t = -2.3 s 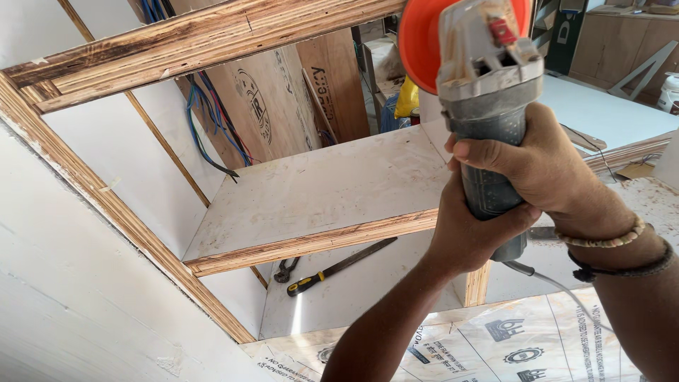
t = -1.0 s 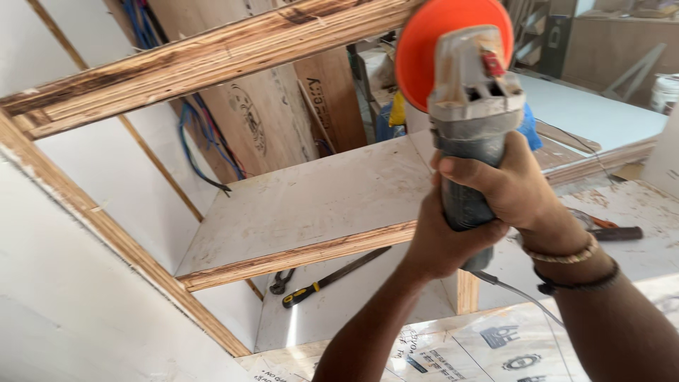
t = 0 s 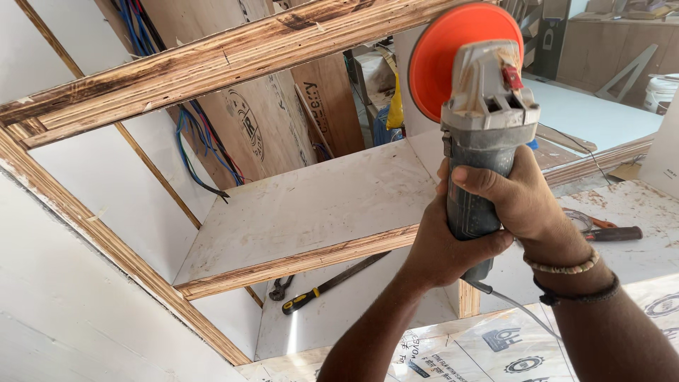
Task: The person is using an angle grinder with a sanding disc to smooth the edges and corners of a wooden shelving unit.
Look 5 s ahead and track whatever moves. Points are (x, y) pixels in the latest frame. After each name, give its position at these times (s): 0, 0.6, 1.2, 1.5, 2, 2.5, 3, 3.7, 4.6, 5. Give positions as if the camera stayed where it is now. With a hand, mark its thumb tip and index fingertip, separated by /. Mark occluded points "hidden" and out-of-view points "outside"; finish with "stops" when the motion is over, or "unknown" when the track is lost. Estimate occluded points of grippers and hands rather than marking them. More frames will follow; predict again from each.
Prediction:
angle grinder with orange sanding disc: (484, 129) (445, 130) (476, 139) (471, 150) (463, 125) (470, 160) (436, 146) (455, 156) (450, 195) (452, 179)
left hand: (505, 237)/(488, 192) (495, 231)/(470, 186) (497, 240)/(473, 183) (492, 248)/(472, 193) (492, 227)/(475, 188) (486, 254)/(466, 200) (475, 239)/(459, 198) (476, 250)/(460, 207) (475, 278)/(449, 209) (478, 262)/(450, 197)
right hand: (457, 175)/(450, 165) (432, 186)/(428, 164) (449, 186)/(446, 159) (443, 201)/(439, 165) (439, 168)/(433, 153) (441, 201)/(438, 183) (421, 201)/(417, 166) (431, 203)/(429, 175) (429, 237)/(430, 198) (432, 223)/(432, 192)

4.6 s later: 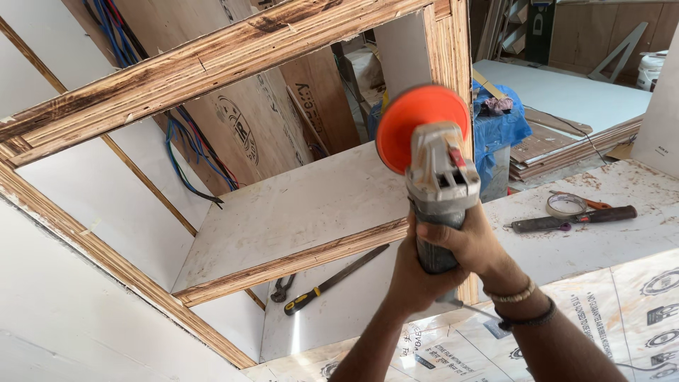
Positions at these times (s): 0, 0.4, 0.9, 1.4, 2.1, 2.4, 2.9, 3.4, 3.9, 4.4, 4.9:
angle grinder with orange sanding disc: (438, 186) (439, 169) (444, 196) (438, 172) (446, 203) (450, 207) (473, 234) (451, 213) (453, 234) (456, 245) (456, 259)
left hand: (467, 265)/(439, 200) (470, 250)/(439, 188) (466, 275)/(445, 218) (468, 253)/(436, 188) (466, 279)/(445, 225) (469, 288)/(457, 246) (488, 319)/(466, 267) (474, 294)/(453, 244) (470, 311)/(454, 265) (471, 322)/(453, 273) (471, 333)/(446, 276)
right hand: (420, 228)/(420, 190) (421, 214)/(421, 184) (426, 241)/(424, 211) (422, 217)/(424, 180) (428, 250)/(424, 225) (432, 258)/(427, 236) (454, 286)/(446, 248) (435, 264)/(430, 234) (438, 285)/(431, 257) (440, 298)/(433, 268) (440, 308)/(434, 274)

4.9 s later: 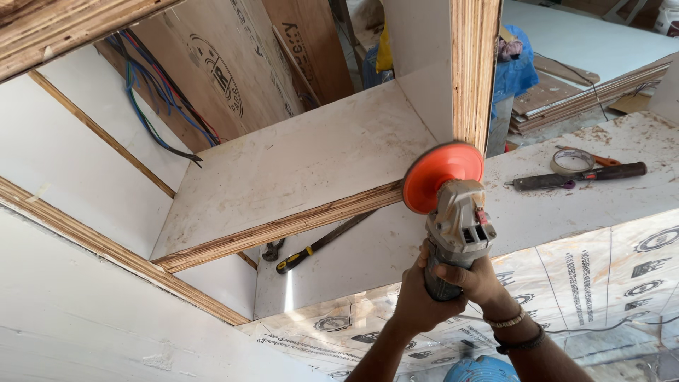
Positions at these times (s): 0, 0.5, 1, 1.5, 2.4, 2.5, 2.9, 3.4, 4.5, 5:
angle grinder with orange sanding disc: (455, 220) (446, 180) (446, 202) (444, 219) (439, 219) (436, 225) (419, 246) (437, 228) (446, 231) (410, 238)
left hand: (466, 294)/(443, 236) (463, 267)/(447, 218) (456, 278)/(441, 230) (452, 293)/(437, 241) (449, 290)/(435, 243) (446, 295)/(432, 247) (440, 316)/(422, 267) (445, 299)/(431, 253) (454, 302)/(439, 253) (430, 314)/(419, 274)
right hand: (436, 270)/(431, 235) (427, 242)/(424, 209) (426, 256)/(420, 228) (425, 270)/(418, 242) (421, 267)/(418, 234) (418, 273)/(414, 241) (407, 295)/(403, 271) (418, 277)/(413, 248) (427, 282)/(423, 253) (394, 293)/(391, 262)

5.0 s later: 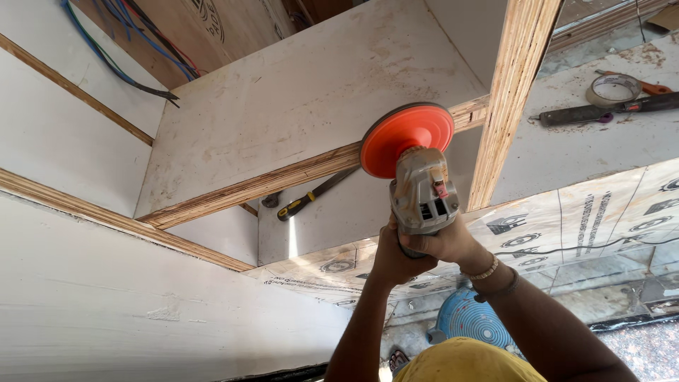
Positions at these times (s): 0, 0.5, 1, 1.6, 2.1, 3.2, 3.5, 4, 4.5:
angle grinder with orange sanding disc: (420, 181) (399, 196) (488, 157) (411, 184) (382, 197) (417, 188) (397, 201) (455, 239) (638, 263)
left hand: (438, 258)/(428, 218) (427, 268)/(413, 229) (478, 252)/(460, 202) (434, 262)/(416, 212) (417, 266)/(405, 231) (427, 260)/(410, 202) (422, 264)/(409, 230) (454, 298)/(446, 248) (575, 305)/(563, 277)
right hand: (404, 241)/(400, 208) (391, 256)/(387, 226) (457, 223)/(450, 187) (396, 249)/(390, 212) (376, 258)/(374, 226) (398, 247)/(399, 204) (382, 259)/(383, 223) (432, 287)/(430, 254) (617, 251)/(620, 229)

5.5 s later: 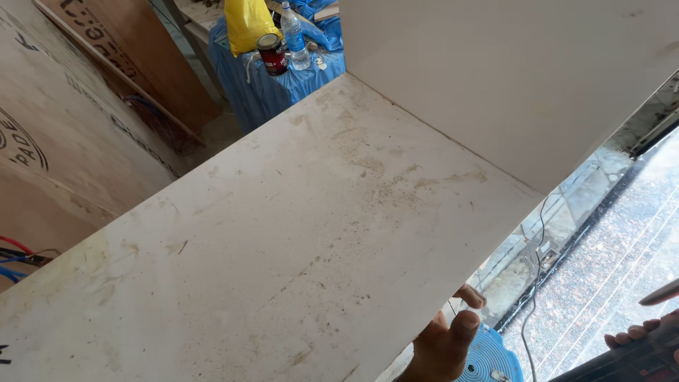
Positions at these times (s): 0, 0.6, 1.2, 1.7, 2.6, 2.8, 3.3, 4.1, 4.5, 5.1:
angle grinder with orange sanding disc: (637, 355) (605, 324) (587, 248) (614, 234) (606, 222) (606, 214) (570, 180) (534, 10) (567, 64) (610, 2)
left hand: (473, 315)/(467, 281) (565, 379)/(533, 348) (471, 176)/(445, 182) (506, 16)/(458, 36) (579, 170)/(544, 177) (583, 293)/(550, 256) (581, 270)/(528, 238) (588, 179)/(558, 130) (580, 217)/(560, 169) (595, 196)/(565, 156)
right hand: (677, 310)/(642, 297) (646, 290)/(618, 273) (590, 219)/(560, 217) (610, 207)/(565, 205) (607, 221)/(575, 199) (619, 229)/(590, 195) (610, 215)/(555, 178) (603, 147)/(543, 25) (607, 179)/(559, 84) outside/(571, 82)

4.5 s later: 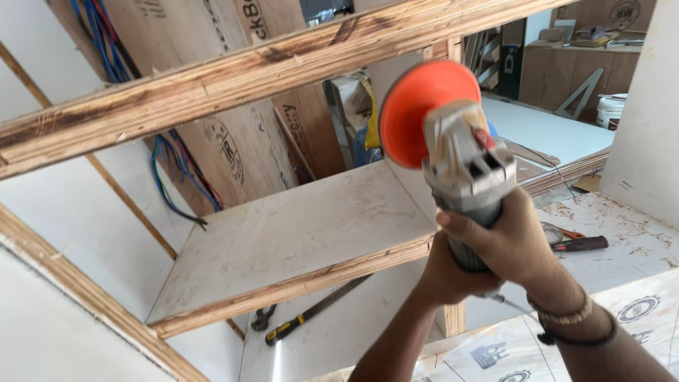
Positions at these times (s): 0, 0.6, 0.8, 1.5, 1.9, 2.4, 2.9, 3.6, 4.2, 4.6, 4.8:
angle grinder with orange sanding disc: (463, 170) (470, 143) (462, 153) (482, 354) (435, 290) (369, 350) (423, 360) (431, 342) (435, 337) (434, 299) (431, 292)
left hand: (498, 277)/(494, 242) (502, 260)/(497, 233) (494, 266)/(489, 239) outside (395, 377)/(384, 328) outside outside outside outside/(403, 340) outside/(388, 349) outside/(387, 342)
right hand: (443, 221)/(456, 179) (455, 189)/(447, 176) (450, 201)/(443, 182) (464, 381)/(443, 345) (418, 323)/(401, 293) outside outside outside outside/(396, 343) (423, 330)/(401, 304) (426, 324)/(398, 296)

